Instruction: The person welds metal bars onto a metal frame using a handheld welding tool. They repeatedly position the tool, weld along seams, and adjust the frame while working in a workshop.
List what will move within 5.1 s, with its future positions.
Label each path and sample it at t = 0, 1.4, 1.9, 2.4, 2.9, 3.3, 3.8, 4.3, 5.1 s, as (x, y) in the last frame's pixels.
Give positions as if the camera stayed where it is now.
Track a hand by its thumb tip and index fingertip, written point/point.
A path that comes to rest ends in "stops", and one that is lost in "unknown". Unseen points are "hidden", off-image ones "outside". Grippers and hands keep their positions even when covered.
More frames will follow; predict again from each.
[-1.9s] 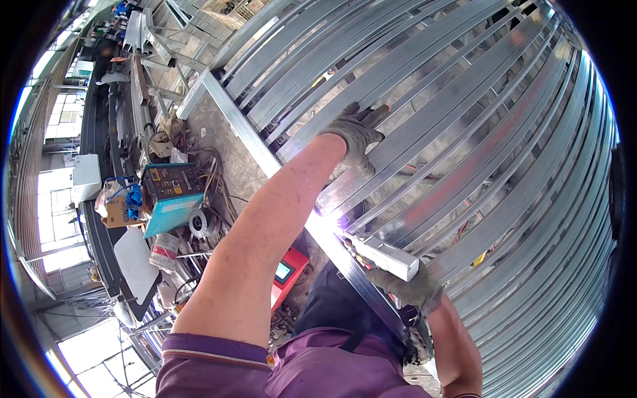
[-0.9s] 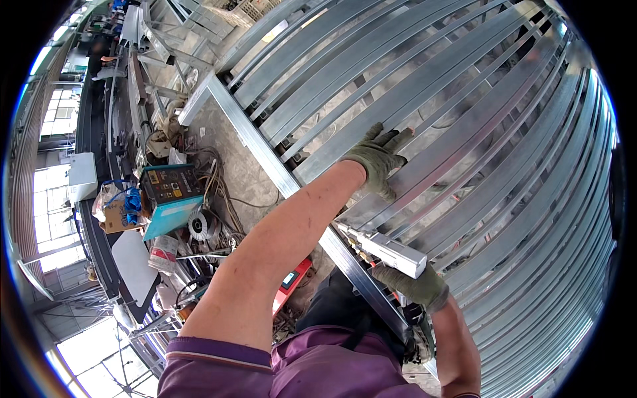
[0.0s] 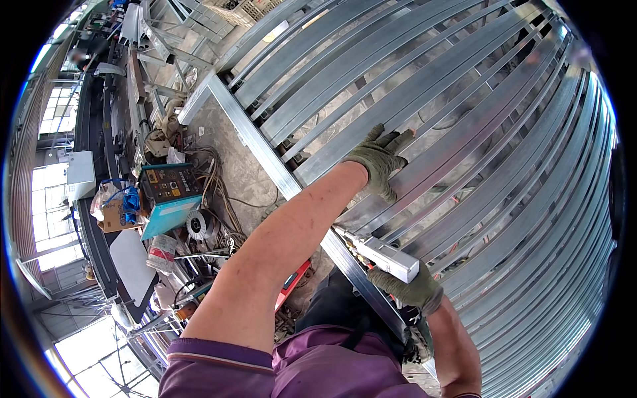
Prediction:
silver handheld welding gun: (384, 257) (386, 261) (387, 263) (389, 265) (391, 267) (392, 270) (393, 271) (394, 272) (397, 276)

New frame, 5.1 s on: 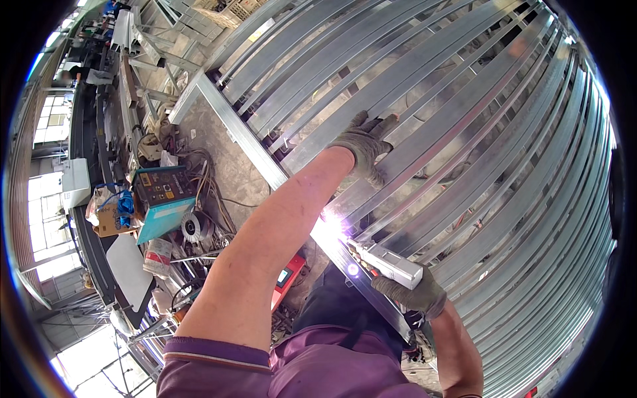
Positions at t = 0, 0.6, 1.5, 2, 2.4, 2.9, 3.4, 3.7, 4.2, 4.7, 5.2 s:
silver handheld welding gun: (389, 264) (391, 266) (396, 276) (387, 255) (378, 250) (374, 251) (374, 252) (375, 252) (377, 254) (378, 256) (381, 259)
right hand: (376, 287)/(378, 270) (377, 290)/(380, 272) (381, 297)/(384, 280) (372, 279)/(374, 261) (364, 274)/(367, 256) (360, 276)/(364, 258) (360, 275)/(365, 258) (361, 278)/(365, 261) (362, 279)/(366, 260) (364, 279)/(367, 261) (368, 282)/(371, 263)

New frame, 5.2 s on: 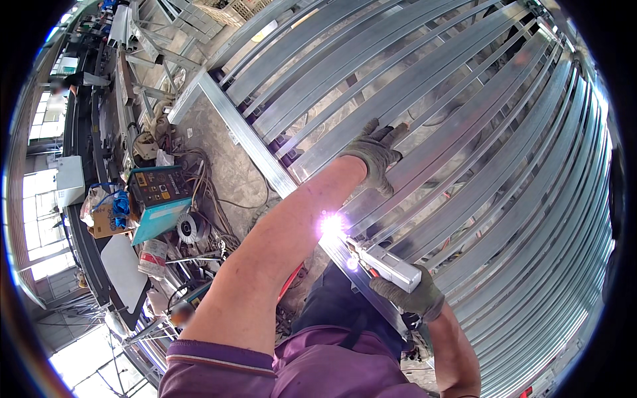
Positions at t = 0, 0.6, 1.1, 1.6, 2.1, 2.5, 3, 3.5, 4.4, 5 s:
silver handheld welding gun: (388, 266) (390, 268) (392, 269) (396, 279) (426, 307) (423, 314) (420, 287) (405, 280) stops
left hand: (388, 195)/(399, 156) (387, 194)/(400, 154) (388, 194)/(400, 154) (388, 193)/(398, 157) (393, 192)/(406, 145) (399, 218)/(425, 170) (394, 219)/(417, 181) unknown
right hand: (375, 289)/(377, 270) (376, 292)/(379, 273) (379, 293)/(382, 277) (381, 300)/(384, 281) (409, 324)/(413, 309) (406, 335)/(411, 317) (405, 310)/(405, 287) (395, 304)/(394, 284) (393, 306)/(391, 288) (395, 308)/(393, 290)

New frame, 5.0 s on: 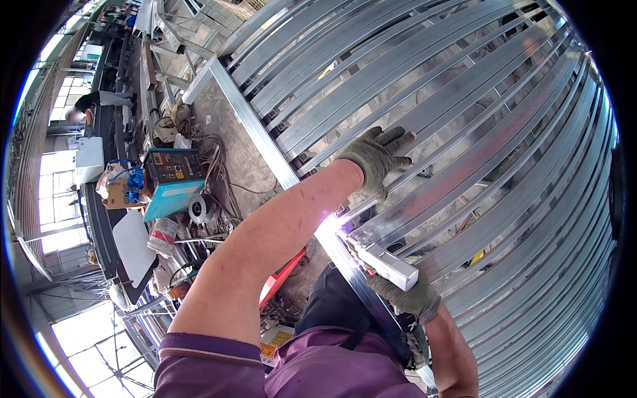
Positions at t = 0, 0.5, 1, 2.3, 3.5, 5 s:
silver handheld welding gun: (385, 264) (388, 266) (423, 275) (394, 271) (394, 275) (399, 279)
right hand: (371, 288)/(373, 270) (372, 290)/(375, 273) (406, 300)/(408, 279) (381, 295)/(381, 275) (382, 299)/(383, 279) (386, 302)/(387, 283)

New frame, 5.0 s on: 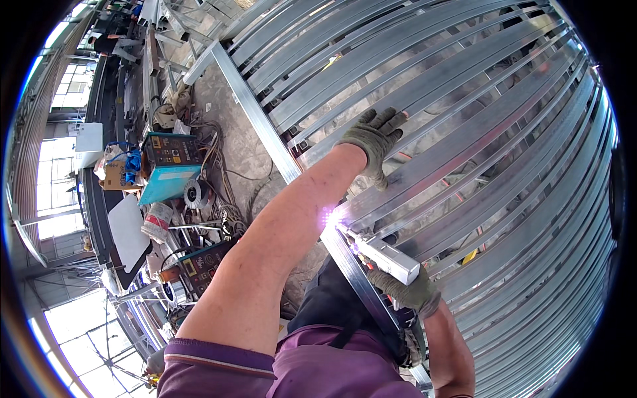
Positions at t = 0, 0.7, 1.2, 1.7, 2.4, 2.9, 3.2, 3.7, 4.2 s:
silver handheld welding gun: (385, 257) (388, 260) (389, 262) (390, 264) (392, 266) (393, 268) (393, 269) (395, 271) (396, 274)
right hand: (372, 280)/(373, 262) (373, 283)/(375, 264) (374, 284)/(376, 267) (376, 286)/(378, 269) (377, 288)/(378, 273) (379, 290)/(379, 275) (378, 291)/(380, 276) stops

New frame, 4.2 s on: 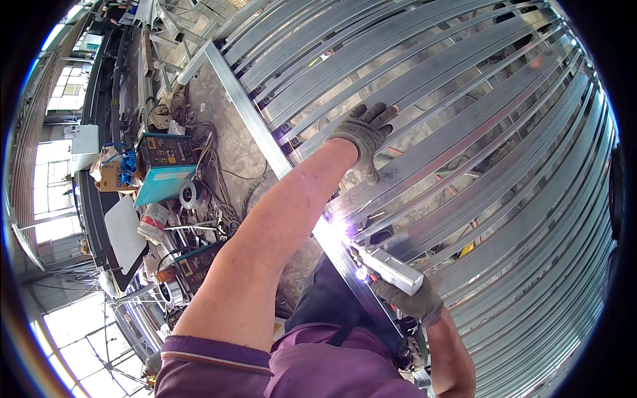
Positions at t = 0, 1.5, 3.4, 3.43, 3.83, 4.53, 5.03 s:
silver handheld welding gun: (390, 269) (375, 254) (375, 257) (375, 257) (376, 259) (379, 263) (380, 264)
right hand: (375, 290)/(377, 273) (357, 276)/(364, 257) (359, 282)/(366, 264) (359, 282)/(366, 264) unknown

